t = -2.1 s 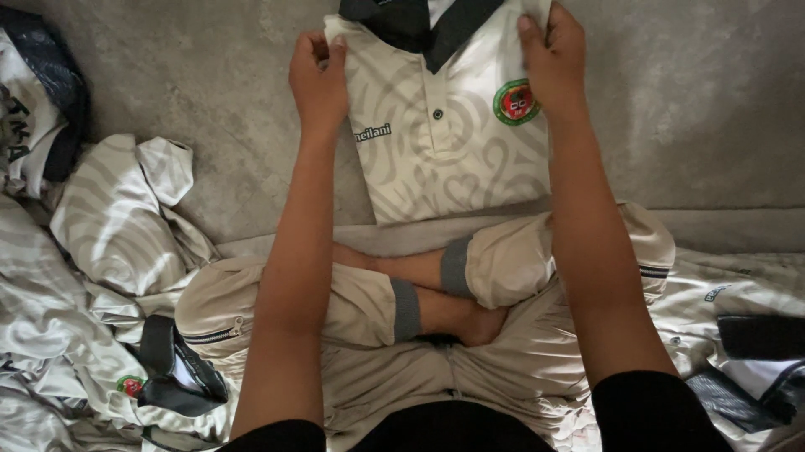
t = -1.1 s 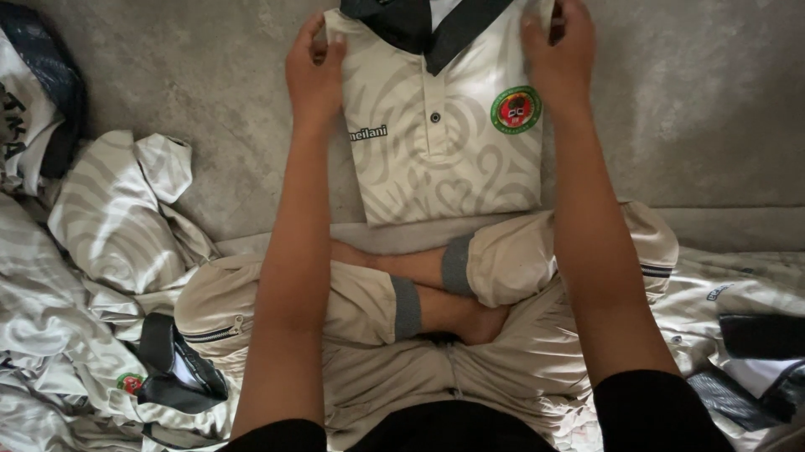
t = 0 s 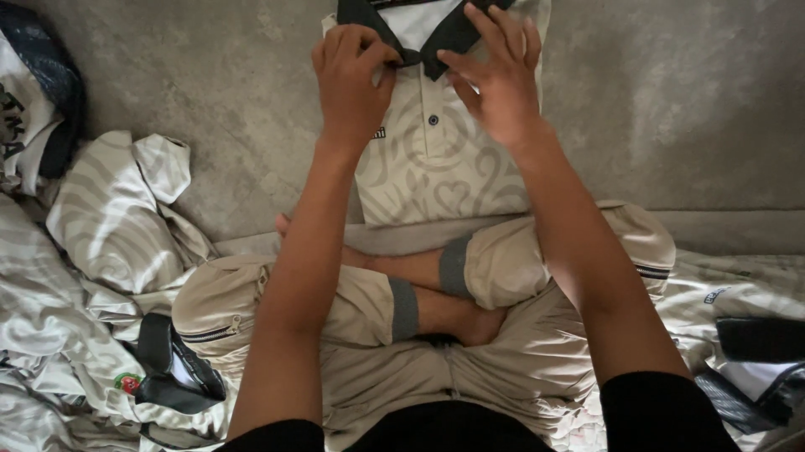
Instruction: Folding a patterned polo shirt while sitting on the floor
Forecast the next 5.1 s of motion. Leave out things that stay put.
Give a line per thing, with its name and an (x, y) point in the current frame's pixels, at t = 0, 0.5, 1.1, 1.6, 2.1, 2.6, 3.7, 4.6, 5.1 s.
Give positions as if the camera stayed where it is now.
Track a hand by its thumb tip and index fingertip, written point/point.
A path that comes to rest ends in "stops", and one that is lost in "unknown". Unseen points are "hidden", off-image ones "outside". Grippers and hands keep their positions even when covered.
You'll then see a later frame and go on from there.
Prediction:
left hand: (385, 59)/(393, 56) (393, 69)/(404, 84) (387, 60)/(405, 61) (389, 38)/(376, 14) (362, 52)/(371, 41) (374, 82)/(390, 79) (363, 52)/(375, 44) (346, 45)/(352, 32) (344, 45)/(347, 36)
right hand: (453, 68)/(439, 57) (420, 95)/(426, 55) (427, 88)/(427, 63) (437, 86)/(435, 90) (484, 74)/(471, 52) (492, 25)/outside (530, 38)/(508, 15) (534, 34)/(531, 19) (519, 58)/(540, 52)

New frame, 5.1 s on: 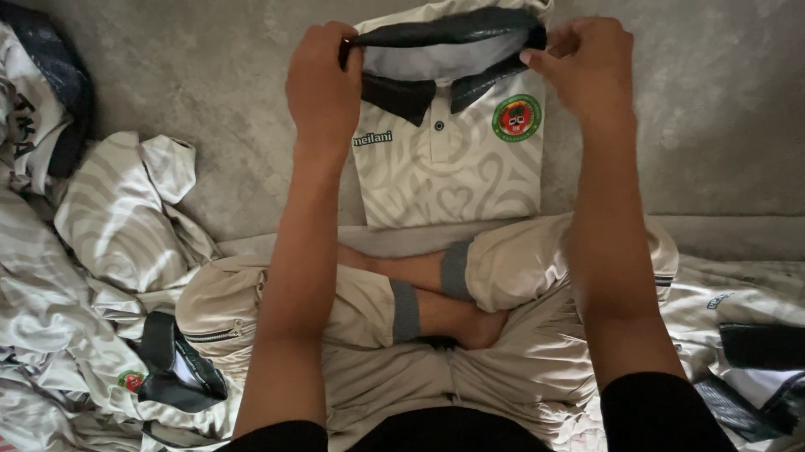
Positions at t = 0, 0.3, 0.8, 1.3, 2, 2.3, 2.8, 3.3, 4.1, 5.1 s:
left hand: (352, 47)/(355, 38) (348, 49)/(355, 36) (372, 60)/(374, 58) (339, 31)/(329, 24) (357, 51)/(348, 26) (346, 41)/(343, 30) (416, 58)/(422, 36) (449, 84)/(452, 68) (454, 91)/(452, 80) (445, 85)/(439, 74)
right hand: (525, 61)/(546, 56) (537, 65)/(536, 47) (528, 51)/(527, 47) (507, 32)/outside (508, 74)/(529, 10) (514, 37)/outside (472, 63)/(468, 28) (506, 59)/(484, 79) (491, 56)/(473, 70) (472, 59)/(477, 42)

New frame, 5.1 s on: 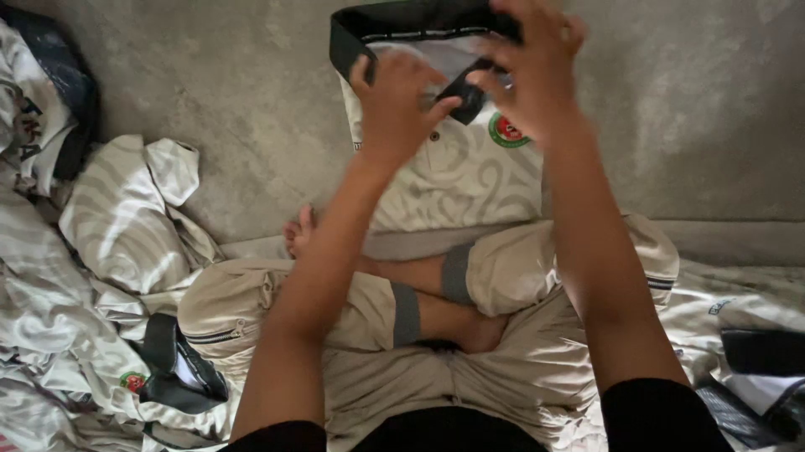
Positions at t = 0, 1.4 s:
left hand: (445, 90)/(439, 79) (354, 39)/(356, 27)
right hand: (472, 65)/(477, 47) (528, 52)/(533, 30)

